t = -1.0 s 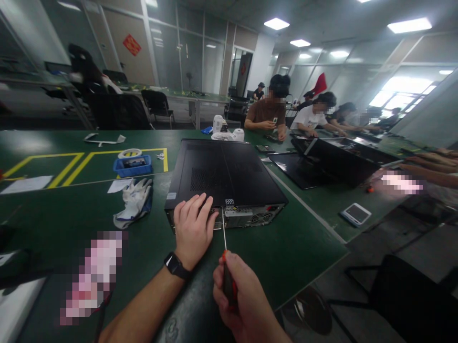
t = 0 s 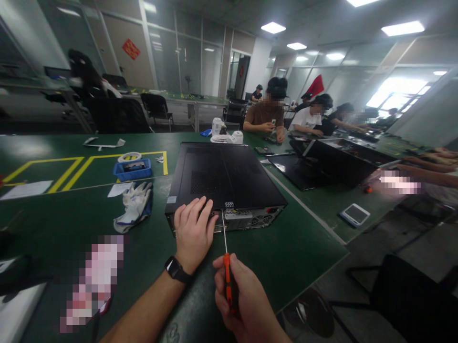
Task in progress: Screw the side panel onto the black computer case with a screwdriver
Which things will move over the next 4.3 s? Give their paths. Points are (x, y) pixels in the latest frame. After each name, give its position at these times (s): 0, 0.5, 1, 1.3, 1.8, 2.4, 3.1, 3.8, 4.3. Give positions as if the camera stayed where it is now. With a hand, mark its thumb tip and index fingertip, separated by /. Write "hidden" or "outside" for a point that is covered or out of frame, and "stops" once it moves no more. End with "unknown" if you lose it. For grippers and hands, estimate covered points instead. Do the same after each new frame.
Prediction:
left hand: (213, 217)/(213, 201) (214, 217)/(212, 202) (214, 217)/(212, 202) (213, 217)/(212, 202) (211, 224)/(212, 204) (232, 274)/(225, 309) (233, 276)/(239, 299) (231, 275)/(238, 293) (232, 275)/(239, 290)
right hand: (232, 250)/(219, 263) (229, 252)/(221, 263) (228, 255)/(222, 268) (229, 253)/(219, 265) (228, 251)/(212, 266) (230, 253)/(217, 271) (261, 173)/(265, 172) (248, 169)/(260, 168) (248, 169)/(259, 168)

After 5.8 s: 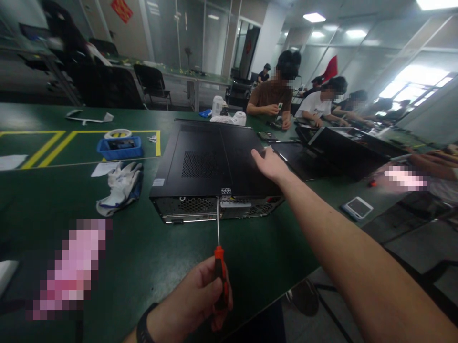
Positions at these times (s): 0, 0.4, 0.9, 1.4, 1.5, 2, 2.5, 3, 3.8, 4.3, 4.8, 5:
left hand: (222, 280)/(227, 281) (222, 269)/(233, 283) (222, 272)/(233, 284) (223, 270)/(233, 284) (225, 269)/(234, 285) (224, 269)/(236, 283) (223, 275)/(233, 284) (224, 274)/(231, 280) (224, 275)/(228, 280) (225, 274)/(233, 284) (226, 281)/(237, 287) (226, 281)/(231, 285)

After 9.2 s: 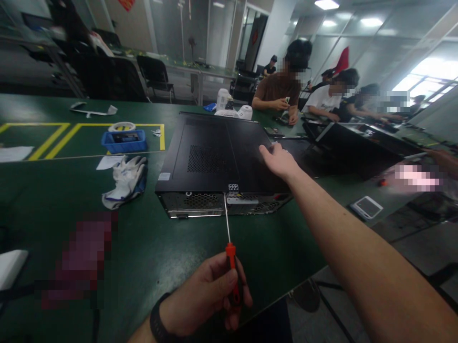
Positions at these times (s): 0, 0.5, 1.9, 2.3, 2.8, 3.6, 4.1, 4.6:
left hand: (236, 270)/(241, 279) (234, 263)/(244, 278) (116, 239)/(89, 222) (117, 237)/(89, 219) (115, 236)/(89, 219) (134, 243)/(121, 220) (235, 280)/(239, 297) (233, 269)/(239, 290)
right hand: (260, 146)/(270, 148) (272, 201)/(273, 172) (225, 283)/(230, 251) (226, 282)/(232, 250) (227, 283)/(232, 250) (226, 284)/(232, 250) (223, 289)/(227, 250) (278, 183)/(278, 166)

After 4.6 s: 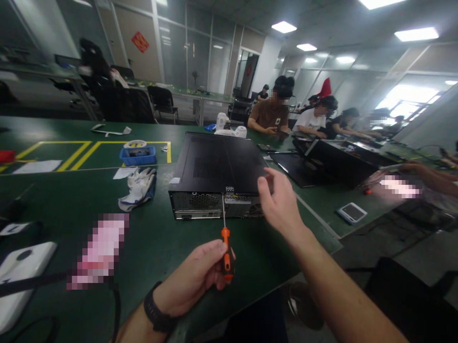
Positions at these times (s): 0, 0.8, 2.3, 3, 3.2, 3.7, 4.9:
right hand: (260, 181)/(262, 170) (252, 159)/(265, 161) stops

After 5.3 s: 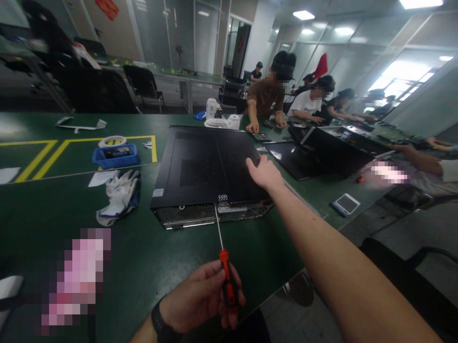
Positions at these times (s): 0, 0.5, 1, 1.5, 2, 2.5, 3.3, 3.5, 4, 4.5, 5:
left hand: (224, 271)/(236, 282) (226, 269)/(238, 279) (232, 267)/(246, 279) (227, 271)/(235, 276) (227, 270)/(239, 278) (228, 273)/(233, 278) (230, 273)/(240, 281) (231, 276)/(241, 283) (231, 270)/(239, 282) (235, 272)/(239, 284) (228, 267)/(241, 283)

